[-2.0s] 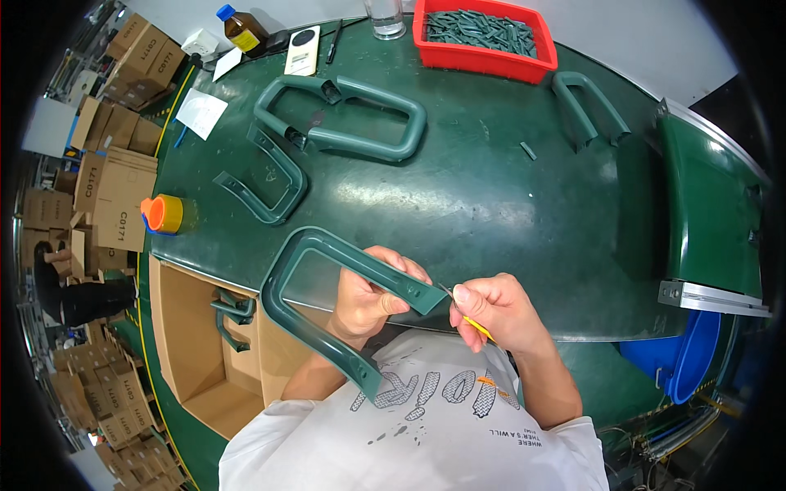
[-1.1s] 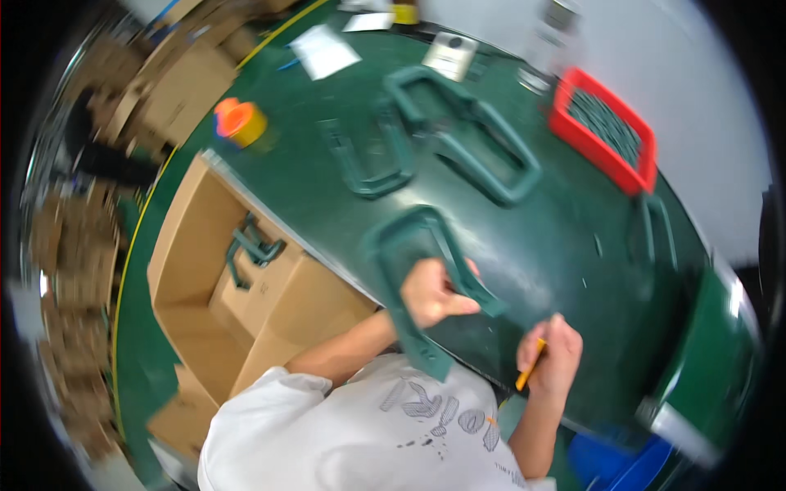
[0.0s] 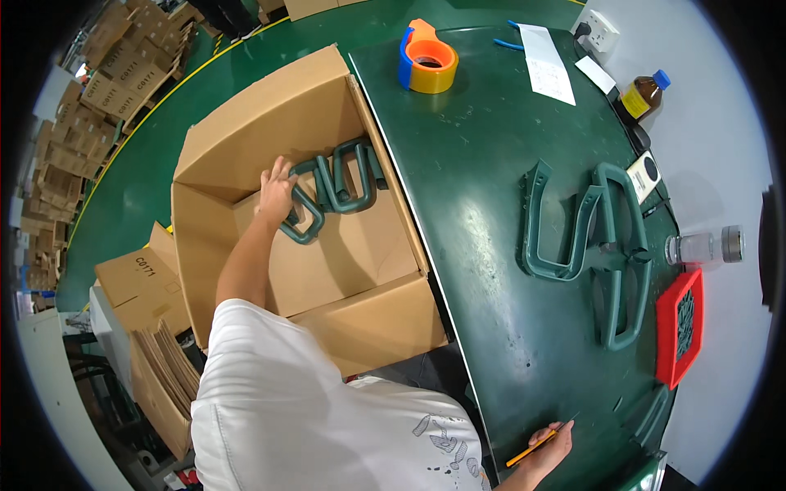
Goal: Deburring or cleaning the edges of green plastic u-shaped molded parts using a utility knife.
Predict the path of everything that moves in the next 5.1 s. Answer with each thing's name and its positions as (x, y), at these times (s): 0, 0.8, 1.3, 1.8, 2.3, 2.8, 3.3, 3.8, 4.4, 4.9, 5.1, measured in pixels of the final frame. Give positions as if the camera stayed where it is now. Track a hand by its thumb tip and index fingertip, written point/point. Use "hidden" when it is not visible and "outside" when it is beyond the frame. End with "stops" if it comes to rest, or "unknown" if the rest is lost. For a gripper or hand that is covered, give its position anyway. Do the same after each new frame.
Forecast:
green U-shaped plastic part: (302, 216) (301, 196) (299, 213) stops
yellow utility knife: (536, 446) (517, 452) (618, 435) (597, 456) (610, 419) outside (548, 425) (555, 437) (549, 432) (520, 443) (531, 435)
green U-shaped plastic part: (651, 417) (651, 417) (650, 421) (635, 426) (570, 407) (579, 399) (580, 395) (590, 412) (596, 420) (586, 423) (591, 402)
small green plastic piece: (617, 404) (617, 404) (617, 404) (617, 404) (618, 406) (662, 483) hidden hidden hidden hidden hidden
left hand: (285, 193)/(288, 180) (281, 197)/(277, 196) (317, 152)/(318, 129) (503, 304)/(517, 294) (518, 415)/(542, 412) (554, 372)/(562, 359) (560, 360)/(574, 373) (565, 411)/(579, 410) (552, 458)/(564, 433) (543, 453)/(557, 431) (549, 434)/(559, 415)
right hand: (575, 422)/(555, 427) (562, 418)/(548, 425) (618, 427)/(627, 431) (605, 442)/(614, 441) (609, 411)/(613, 409) (662, 458)/(668, 466) (545, 413)/(565, 395) (558, 419)/(574, 403) (564, 407)/(560, 403) (555, 406)/(543, 414) (554, 407)/(541, 416)

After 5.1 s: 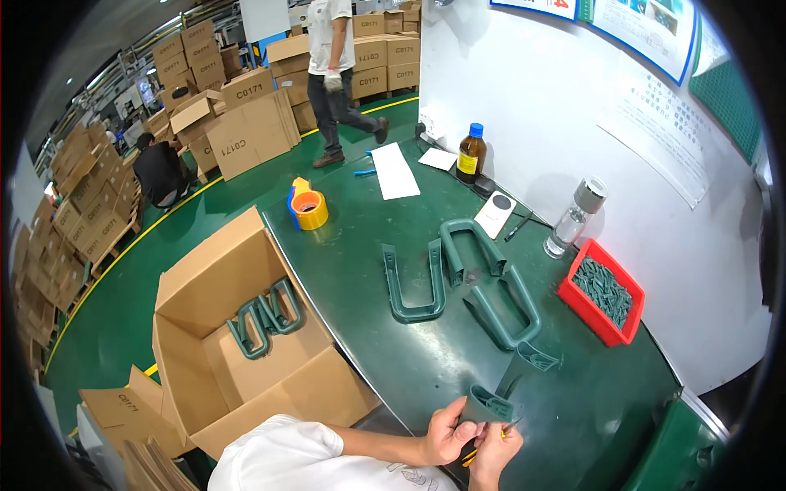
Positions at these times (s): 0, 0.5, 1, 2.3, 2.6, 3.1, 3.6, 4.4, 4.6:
yellow utility knife: (486, 446) (574, 456) (540, 417) (608, 427) (577, 391) (509, 435) (484, 439) (506, 447) (508, 445)
green U-shaped plastic part: (506, 387) (470, 371) (474, 418) (433, 329) (443, 332) (454, 349) (449, 365) (461, 365) (436, 389)
left hand: (472, 424)/(482, 409) (446, 354)/(465, 365) (462, 376)/(483, 394) (453, 395)/(450, 368) (460, 403)/(457, 374) (462, 423)/(465, 396) (459, 430)/(464, 414) (465, 433)/(470, 416) (467, 428)/(481, 409)
right hand: (495, 415)/(486, 426) (568, 479)/(563, 477) (527, 401)/(525, 404) (604, 400)/(613, 401) (576, 373)/(579, 368) (496, 433)/(507, 422) (481, 441)/(494, 439) (488, 436)/(491, 431) (486, 431)/(485, 429)

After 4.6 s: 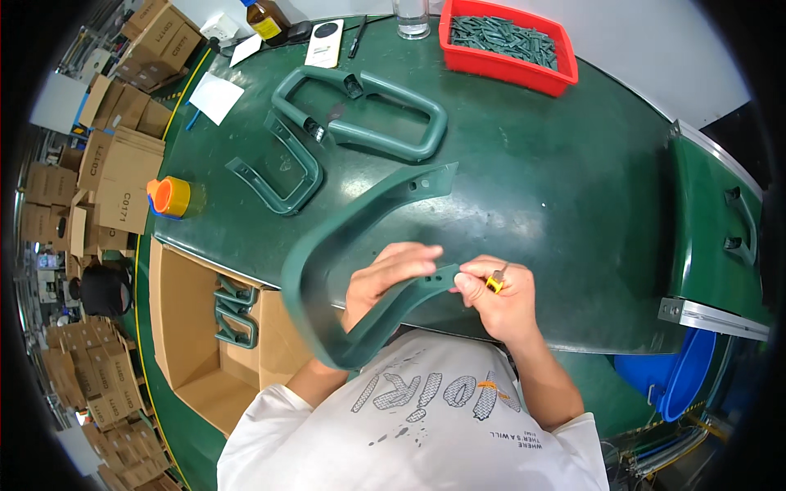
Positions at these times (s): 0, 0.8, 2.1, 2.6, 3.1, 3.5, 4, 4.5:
yellow utility knife: (496, 281) (470, 281) (475, 262) (486, 267) (462, 294) (459, 298) (482, 319) (482, 305)
green U-shaped plastic part: (359, 268) (408, 300) (413, 309) (393, 317) (397, 329) (400, 328) (400, 282) (396, 239)
left hand: (429, 288)/(425, 258) (415, 266)/(406, 230) (418, 279)/(414, 244) (410, 286)/(408, 246) (426, 298)/(424, 266) (427, 295)/(428, 267) (399, 249)/(384, 213) (416, 278)/(444, 266)
right hand: (456, 279)/(456, 275) (449, 271)/(456, 271) (458, 252)/(468, 255) (482, 263)/(475, 282) (460, 292)/(482, 309) (459, 298)/(483, 314) (449, 329)/(453, 314) (463, 296)/(462, 282)

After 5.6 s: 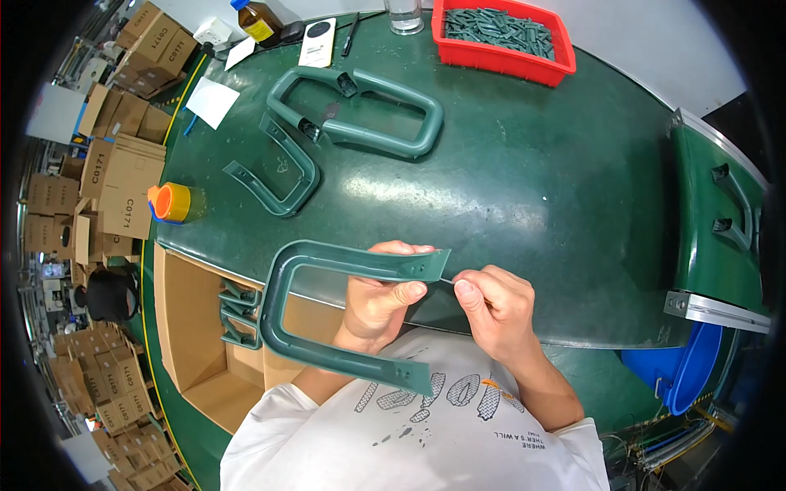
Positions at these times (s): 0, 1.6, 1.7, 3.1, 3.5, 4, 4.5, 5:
yellow utility knife: (467, 287) (476, 319) (475, 318) (495, 277) (498, 279) (465, 282) (485, 185) (542, 238)
green U-shaped plastic part: (341, 313) (342, 317) (341, 317) (202, 287) (246, 366) (246, 353) (233, 355) (233, 355)
green U-shaped plastic part: (391, 114) (391, 114) (391, 114) (391, 114) (391, 114) (391, 114) (403, 132) (401, 187)
left hand: (420, 291)/(407, 246) (420, 320)/(414, 275) (420, 320)/(414, 274) (219, 289)/(228, 283) (253, 381)/(253, 388) (252, 371)/(256, 379) (210, 336)/(204, 332) (444, 238)/(426, 212)
right hand: (456, 281)/(462, 283) (466, 280)/(459, 315) (466, 280)/(459, 315) (491, 220)/(482, 236) (484, 218)/(478, 233) (445, 227)/(447, 234) (426, 172)/(418, 150) (522, 226)/(523, 214)

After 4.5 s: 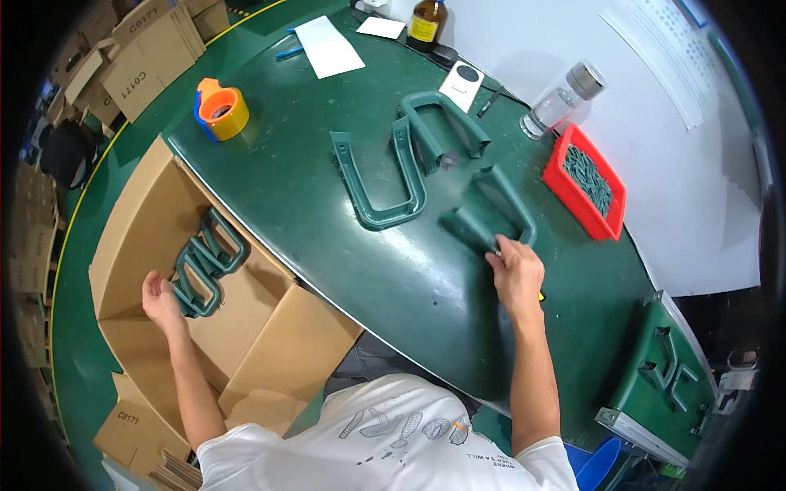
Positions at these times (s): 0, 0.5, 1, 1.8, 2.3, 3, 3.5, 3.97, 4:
yellow utility knife: (536, 291) (549, 342) (515, 367) (543, 370) (530, 346) (522, 342) (507, 332) (506, 325) (504, 326)
green U-shaped plastic part: (495, 215) (488, 263) (483, 277) (501, 310) (491, 365) (501, 301) (498, 302) (495, 307) (489, 303)
left hand: (164, 279)/(158, 270) (500, 318)/(496, 292) (496, 270)/(490, 276) (492, 300)/(492, 315) (500, 311)/(506, 329) (493, 288)/(491, 313) (493, 287)/(488, 314) (510, 329)/(495, 341) (503, 321)/(490, 335)
right hand: (495, 257)/(501, 238) (542, 329)/(542, 321) (516, 348)/(505, 334) (542, 347)/(541, 338) (523, 341)/(535, 323) (510, 339)/(524, 313) (512, 319)/(517, 305) (504, 319)/(501, 327) (503, 319)/(499, 327)

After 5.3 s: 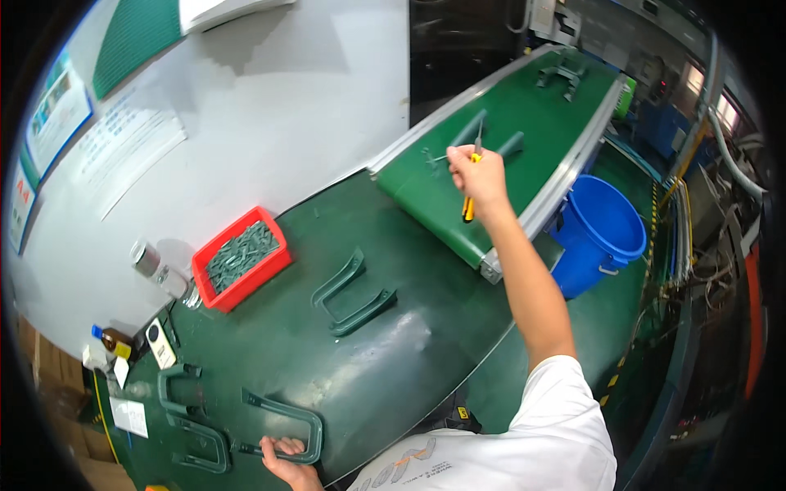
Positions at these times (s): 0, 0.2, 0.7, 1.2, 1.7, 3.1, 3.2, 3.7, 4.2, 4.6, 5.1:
yellow utility knife: (473, 178) (563, 223) (475, 344) (396, 370) (363, 369) (408, 360) (393, 376) (354, 366) (345, 376) (340, 402) (336, 426)
green U-shaped plastic part: (289, 430) (280, 435) (282, 432) (278, 433) (255, 412) (309, 405) (311, 409) (320, 424) (282, 413) (243, 421) (248, 420)
left hand: (260, 439)/(271, 443) (255, 441)/(267, 446) (254, 434)/(264, 441) (252, 435)/(262, 439) (242, 427)/(251, 441) (275, 411)/(287, 416) (281, 413)/(292, 416) (292, 420)/(304, 421) (286, 435)/(280, 414) (295, 440)/(284, 429) (300, 451)/(284, 438)
right hand: (450, 153)/(452, 159) (558, 162)/(568, 157) (456, 330)/(458, 330) (383, 372)/(387, 365) (369, 374)/(373, 367) (391, 370)/(383, 369) (376, 385)/(366, 377) (335, 379)/(328, 364) (328, 396)/(326, 394) (336, 413)/(334, 407) (341, 430)/(334, 418)

